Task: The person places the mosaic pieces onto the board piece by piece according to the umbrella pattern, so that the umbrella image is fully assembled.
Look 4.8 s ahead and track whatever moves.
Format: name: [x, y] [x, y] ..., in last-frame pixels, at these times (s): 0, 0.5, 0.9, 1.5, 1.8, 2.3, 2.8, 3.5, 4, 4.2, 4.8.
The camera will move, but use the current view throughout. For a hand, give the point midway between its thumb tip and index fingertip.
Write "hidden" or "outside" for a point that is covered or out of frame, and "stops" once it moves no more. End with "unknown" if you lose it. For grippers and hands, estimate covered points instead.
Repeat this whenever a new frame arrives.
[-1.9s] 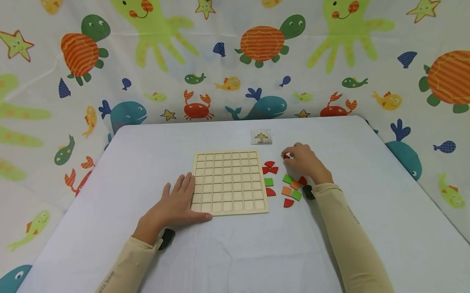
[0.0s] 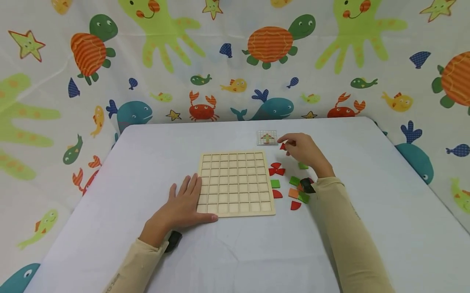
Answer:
red triangle mosaic piece: [283, 147] [237, 147] [232, 158] [232, 164] stops
right hand: [279, 144] [233, 146] [228, 158] [228, 163] [228, 163] [227, 162] [231, 160] [228, 162] [252, 142] [268, 142] [271, 164]

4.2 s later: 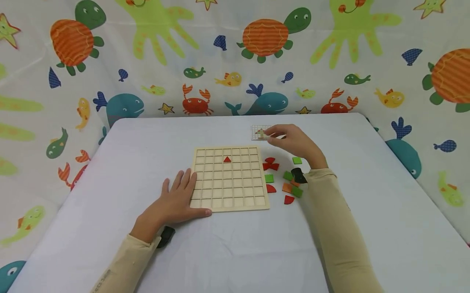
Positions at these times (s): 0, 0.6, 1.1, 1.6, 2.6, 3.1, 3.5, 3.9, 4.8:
red quarter-circle mosaic piece: [269, 160] [269, 160] [273, 162] [273, 161] [269, 156] [254, 144] [223, 147] [217, 158] [218, 167]
right hand: [262, 137] [265, 160] [268, 163] [269, 163] [264, 157] [249, 142] [219, 145] [213, 157] [213, 166]

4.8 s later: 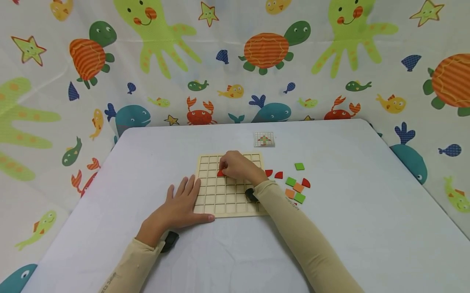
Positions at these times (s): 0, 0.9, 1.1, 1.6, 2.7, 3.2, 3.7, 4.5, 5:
green square mosaic piece: [300, 166] [300, 166] [300, 166] [300, 166] [300, 166] [300, 166] [300, 166] [293, 162] [283, 157]
right hand: [217, 172] [216, 172] [221, 164] [252, 147] [224, 162] [239, 153] [294, 160] [289, 159] [280, 154]

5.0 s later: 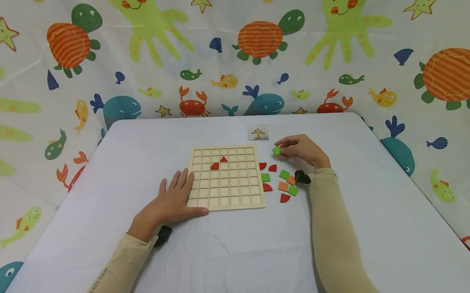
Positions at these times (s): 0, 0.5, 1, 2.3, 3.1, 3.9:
green square mosaic piece: [277, 151] [252, 144] [227, 158] [223, 165] stops
right hand: [273, 147] [249, 141] [224, 155] [220, 164] [256, 151] [258, 165]

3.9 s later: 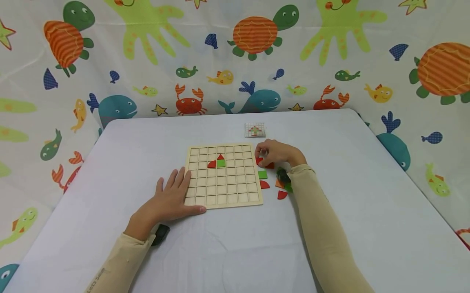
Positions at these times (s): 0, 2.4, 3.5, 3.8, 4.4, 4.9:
red quarter-circle mosaic piece: [259, 162] [239, 146] [229, 162] stops
right hand: [255, 162] [234, 143] [225, 160] [226, 161] [225, 160] [224, 157]

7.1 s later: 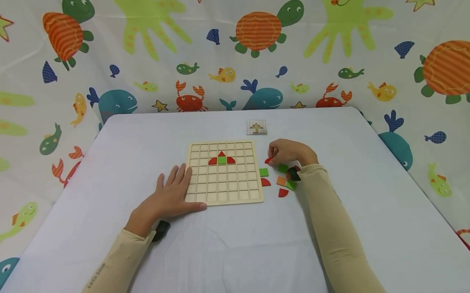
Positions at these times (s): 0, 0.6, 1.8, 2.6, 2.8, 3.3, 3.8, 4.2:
red quarter-circle mosaic piece: [269, 161] [267, 155] [215, 153] [200, 168] stops
right hand: [267, 162] [266, 152] [212, 150] [196, 166] [197, 166] [198, 169] [197, 157] [228, 150]

